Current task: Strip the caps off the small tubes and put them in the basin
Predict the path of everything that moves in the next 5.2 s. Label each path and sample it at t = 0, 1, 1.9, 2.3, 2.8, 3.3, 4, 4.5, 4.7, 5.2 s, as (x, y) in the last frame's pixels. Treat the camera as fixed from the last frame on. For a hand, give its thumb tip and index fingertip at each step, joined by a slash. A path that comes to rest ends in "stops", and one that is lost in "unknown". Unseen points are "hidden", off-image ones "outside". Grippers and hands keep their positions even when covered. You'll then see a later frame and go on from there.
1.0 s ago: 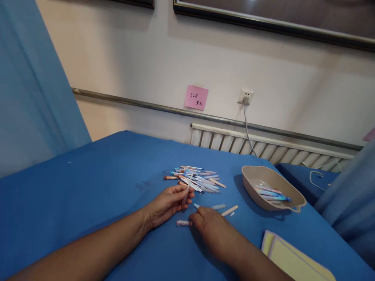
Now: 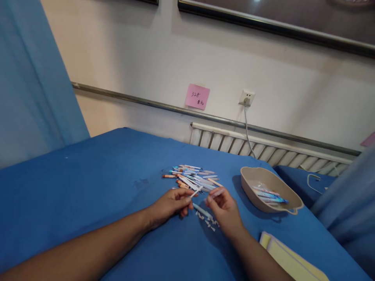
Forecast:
pale pink pen section with refill: (195, 194) (196, 203) (189, 209) (187, 206) (185, 209) (186, 209) (190, 203) (191, 204) (193, 203) (193, 201)
pink patterned pen barrel: (212, 197) (213, 197) (209, 206) (207, 205) (205, 208) (206, 209) (207, 205) (207, 205) (208, 204) (209, 203)
left hand: (193, 199)/(197, 197) (197, 208)/(201, 208) (197, 212)/(198, 212) (196, 209)/(197, 211) (195, 209)/(195, 212) (194, 209)/(195, 212) (194, 201)/(192, 197) (193, 197)/(189, 206) (195, 203)/(189, 202) (193, 201)/(190, 200)
right hand: (208, 197)/(212, 198) (205, 200)/(209, 200) (202, 203)/(205, 208) (205, 206)/(205, 208) (202, 209)/(203, 209) (201, 211)/(202, 212) (204, 205)/(205, 210) (203, 205)/(205, 210) (204, 204)/(205, 209) (205, 202)/(206, 207)

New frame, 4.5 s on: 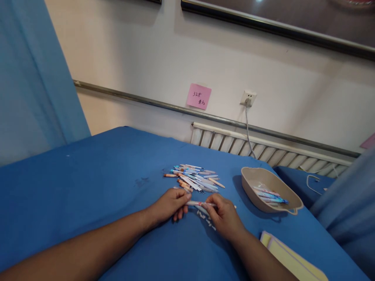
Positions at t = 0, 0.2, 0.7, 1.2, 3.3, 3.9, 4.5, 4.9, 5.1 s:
left hand: (194, 196)/(190, 205) (196, 202)/(191, 202) (195, 201)/(191, 199) (194, 199)/(191, 200) (188, 192)/(189, 192) (179, 179)/(181, 175) (185, 192)/(189, 192) (187, 190)/(190, 192) (190, 194)/(193, 195)
right hand: (205, 204)/(206, 209) (205, 204)/(206, 208) (207, 202)/(207, 206) (205, 202)/(208, 205) (244, 169)/(245, 169) (212, 188)/(210, 189) (206, 194)/(203, 196) (205, 194)/(203, 192) (200, 202)/(197, 202)

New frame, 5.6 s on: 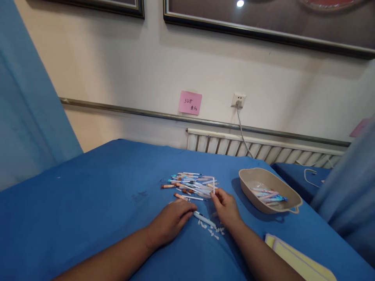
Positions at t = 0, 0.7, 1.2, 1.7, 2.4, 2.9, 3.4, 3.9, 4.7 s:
light blue pen barrel: (204, 219) (199, 208) (185, 206) (192, 209) (186, 226) (189, 231) (187, 228) (189, 218) (195, 209)
white pen refill: (214, 187) (217, 187) (215, 194) (213, 197) (207, 200) (203, 203) hidden hidden hidden
left hand: (193, 213)/(199, 212) (193, 210)/(196, 213) (188, 197)/(187, 199) (193, 205)/(191, 218) (196, 214)/(198, 222) (196, 220)/(198, 225) (195, 214)/(197, 221) (193, 205)/(198, 216) (193, 212)/(197, 216)
right hand: (212, 193)/(212, 200) (214, 191)/(211, 199) (211, 193)/(211, 195) (215, 191)/(211, 198) (205, 199)/(203, 206) (198, 210)/(196, 213) (200, 206)/(198, 207) (201, 205)/(202, 212) (213, 194)/(207, 200)

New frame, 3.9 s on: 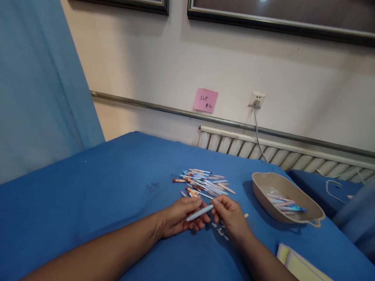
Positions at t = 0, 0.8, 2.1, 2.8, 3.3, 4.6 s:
light blue pen barrel: (200, 212) (206, 204) (192, 188) (190, 188) (188, 183) (190, 179)
bunch of small white caps: (221, 231) (221, 231) (218, 222) (215, 219) (207, 213) (207, 214)
left hand: (204, 200)/(208, 211) (205, 207)/(208, 211) (194, 190)/(195, 188) (192, 190)/(193, 187) (190, 185)/(191, 182) (192, 182)/(193, 182)
right hand: (213, 201)/(213, 208) (226, 192)/(219, 197) (228, 219)/(226, 218) (219, 230)/(221, 218) (199, 224)/(207, 208) (211, 209)/(206, 210)

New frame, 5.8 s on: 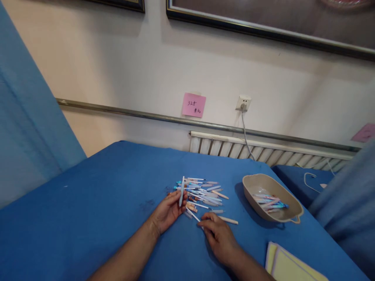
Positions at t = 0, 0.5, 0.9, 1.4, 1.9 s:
right hand: (206, 229)/(197, 227) (211, 217)/(208, 218) (212, 223)/(207, 225) (208, 224)/(210, 228) (219, 205)/(217, 213)

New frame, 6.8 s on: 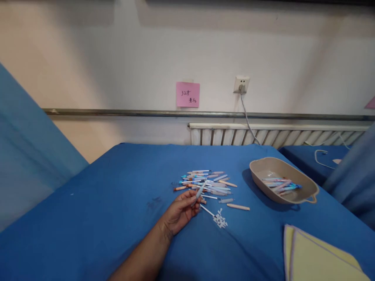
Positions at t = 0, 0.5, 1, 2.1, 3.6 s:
light blue pen barrel: (199, 194) (199, 192) (185, 187) (203, 206) (177, 189)
left hand: (197, 199)/(197, 196) (197, 199)/(197, 196) (186, 189)/(188, 189) (203, 207)/(205, 210) (179, 185)/(183, 185)

